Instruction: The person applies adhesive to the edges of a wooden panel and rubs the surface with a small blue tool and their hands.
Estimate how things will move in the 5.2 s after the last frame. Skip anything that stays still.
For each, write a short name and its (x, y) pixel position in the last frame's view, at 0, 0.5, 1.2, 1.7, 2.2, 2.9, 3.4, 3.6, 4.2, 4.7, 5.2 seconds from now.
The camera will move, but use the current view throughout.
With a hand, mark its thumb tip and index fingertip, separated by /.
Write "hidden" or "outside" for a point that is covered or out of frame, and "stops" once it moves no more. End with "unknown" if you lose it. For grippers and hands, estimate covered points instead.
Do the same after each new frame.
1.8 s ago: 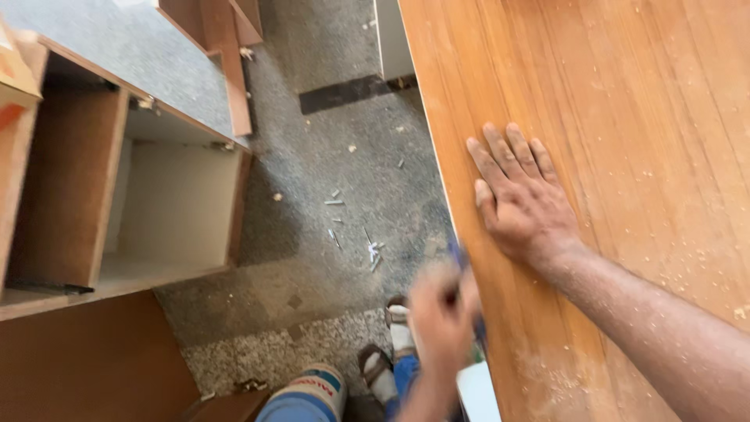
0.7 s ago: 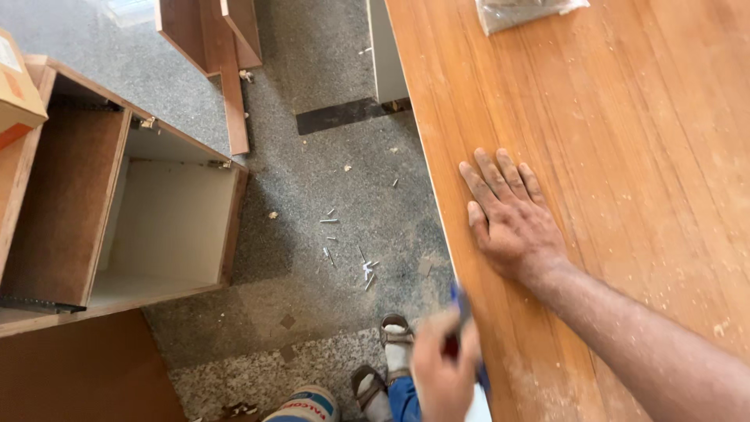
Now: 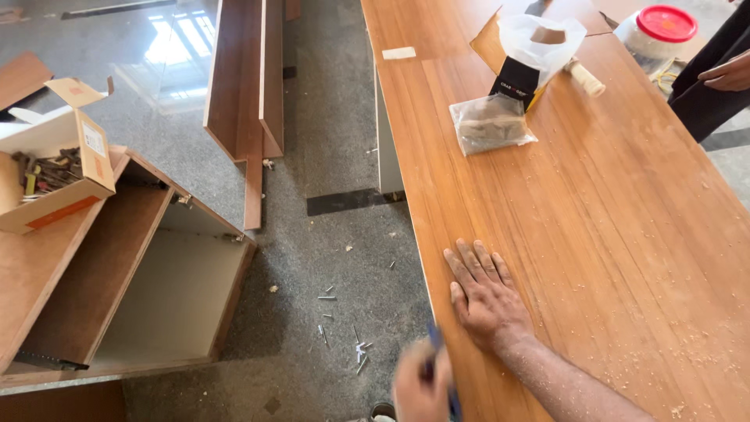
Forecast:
small blue hand tool: (443, 370) (422, 303) (423, 296) (429, 311) outside outside (426, 300) outside outside (409, 304) outside
left hand: (443, 355)/(436, 345) (424, 294)/(415, 286) (425, 281)/(416, 276) (436, 303)/(428, 299) (462, 405)/(450, 394) outside/(444, 416) (425, 288)/(421, 283) outside/(450, 412) (454, 416)/(444, 399) (409, 300)/(402, 290) outside
right hand: (457, 289)/(452, 251) (454, 285)/(449, 249) (455, 289)/(449, 252) (456, 283)/(450, 247) (453, 285)/(447, 248) (452, 285)/(447, 249) (451, 284)/(446, 249) (454, 282)/(448, 247) (451, 287)/(447, 252) (454, 284)/(450, 249) (437, 361)/(448, 288)

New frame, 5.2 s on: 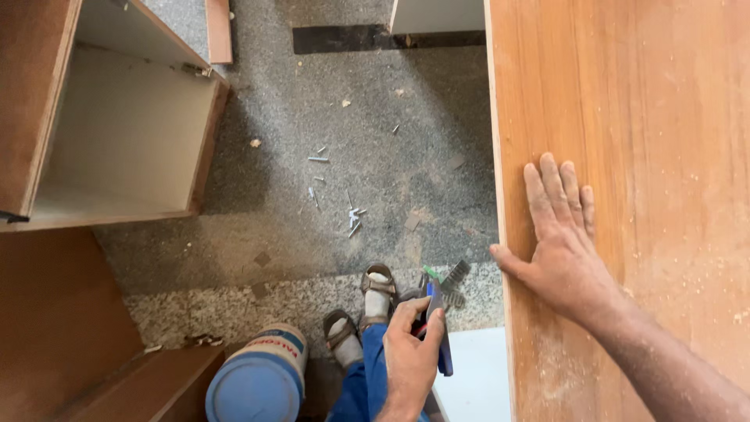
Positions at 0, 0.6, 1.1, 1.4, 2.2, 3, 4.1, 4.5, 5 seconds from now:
small blue hand tool: (437, 326) (475, 262) (494, 221) (490, 36) outside (484, 1) outside (491, 154) (483, 32)
left hand: (440, 314)/(433, 302) (479, 257)/(468, 235) (503, 224)/(488, 199) (496, 23)/(485, 21) outside outside outside (503, 152)/(487, 127) (494, 23)/(487, 21)
right hand: (494, 250)/(532, 164) (497, 160)/(527, 82) (514, 49)/outside (517, 41)/outside (518, 9)/outside outside stops

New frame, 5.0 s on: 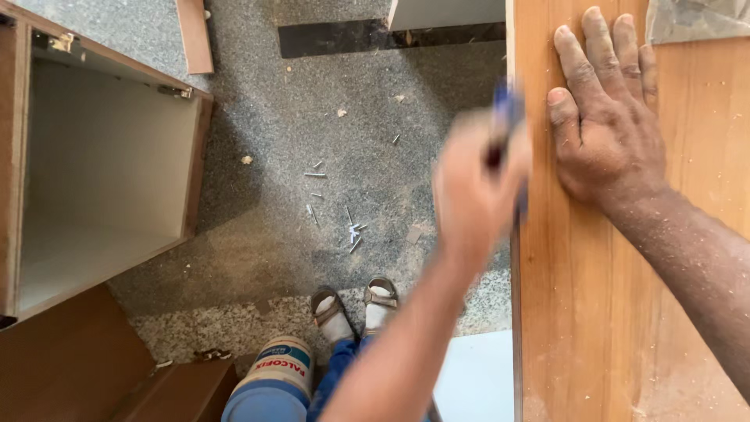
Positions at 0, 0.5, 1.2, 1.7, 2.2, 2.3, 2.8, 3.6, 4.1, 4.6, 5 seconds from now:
small blue hand tool: (509, 152) (503, 17) (505, 55) (428, 297) (484, 285) (505, 279) outside (517, 64) outside outside (513, 231)
clear plastic hardware bag: (700, 18) (700, 18) (700, 18) (700, 18) (700, 18) (700, 18) outside outside stops
left hand: (522, 150)/(513, 136) outside (515, 26)/(493, 13) (431, 283)/(419, 268) (488, 290)/(474, 258) (506, 294)/(494, 259) outside (531, 43)/(523, 36) outside outside (532, 225)/(512, 199)
right hand: (559, 94)/(565, 30) (556, 94)/(561, 32) (554, 92)/(564, 30) (482, 320)/(548, 221) (519, 185)/(555, 99) (537, 114)/(561, 37) outside outside stops

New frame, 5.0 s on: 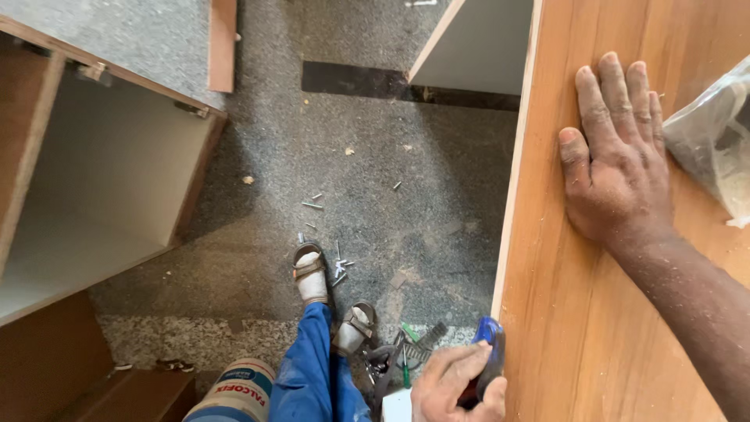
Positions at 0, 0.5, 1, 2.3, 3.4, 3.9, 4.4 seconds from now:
small blue hand tool: (486, 367) (509, 260) (519, 157) (533, 28) outside outside (521, 123)
clear plastic hardware bag: (715, 141) (715, 141) (715, 141) (715, 141) (723, 82) (712, 67) (712, 67)
left hand: (504, 364)/(490, 334) (521, 258)/(509, 245) (531, 152)/(516, 138) (550, 6)/outside outside outside (538, 103)/(529, 88)
right hand: (571, 131)/(588, 67) (567, 132)/(590, 73) (568, 133)/(588, 69) (565, 137)/(583, 72) outside outside outside

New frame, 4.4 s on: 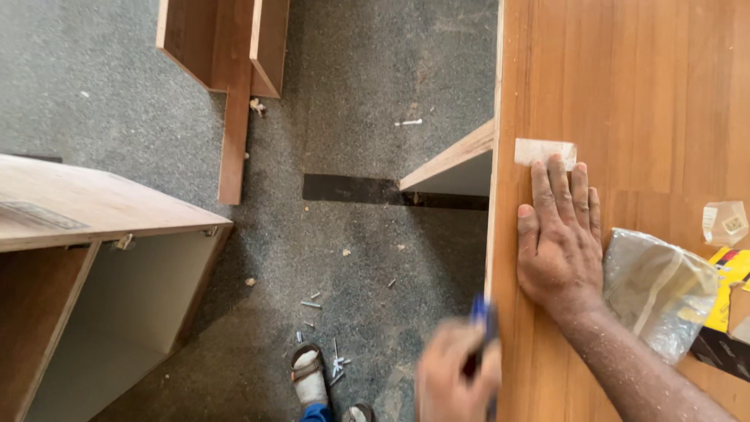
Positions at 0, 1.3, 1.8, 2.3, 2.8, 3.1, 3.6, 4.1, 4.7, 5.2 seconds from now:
small blue hand tool: (484, 354) (413, 367) outside outside outside (489, 294) (485, 341) (482, 410) (476, 409) (480, 326)
clear plastic hardware bag: (656, 291) (656, 291) (656, 291) (656, 291) (656, 291) (656, 291) (656, 291) (672, 258) (662, 254) (662, 254)
left hand: (496, 338)/(489, 318) (421, 353)/(411, 334) outside outside outside (501, 290)/(491, 279) (495, 345)/(490, 332) (495, 408)/(485, 384) (490, 393)/(479, 364) (499, 294)/(492, 277)
right hand: (526, 208)/(542, 161) (527, 210)/(545, 175) outside (522, 376)/(522, 331) (527, 371)/(527, 319) (526, 366)/(527, 314) (527, 366)/(527, 315) (531, 292)/(543, 243) (525, 284)/(539, 236) (527, 284)/(539, 236)

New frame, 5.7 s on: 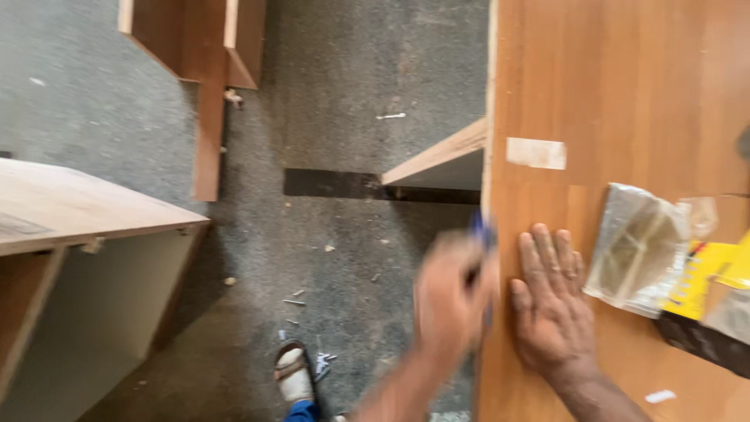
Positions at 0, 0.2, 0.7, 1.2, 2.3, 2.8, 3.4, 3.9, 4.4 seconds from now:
small blue hand tool: (483, 270) (496, 147) (512, 73) (419, 294) (488, 87) (486, 76) (484, 164) (481, 182) (493, 23)
left hand: (493, 257)/(488, 246) (503, 134)/(495, 131) (527, 44)/(511, 46) (423, 279)/(414, 267) (490, 78)/(478, 73) (495, 64)/(485, 59) (495, 169)/(484, 151) (495, 173)/(486, 161) (501, 13)/(496, 14)
right hand: (519, 283)/(530, 237) (519, 287)/(529, 241) (520, 282)/(530, 236) (475, 253)/(511, 184) (523, 92)/(531, 46) stops

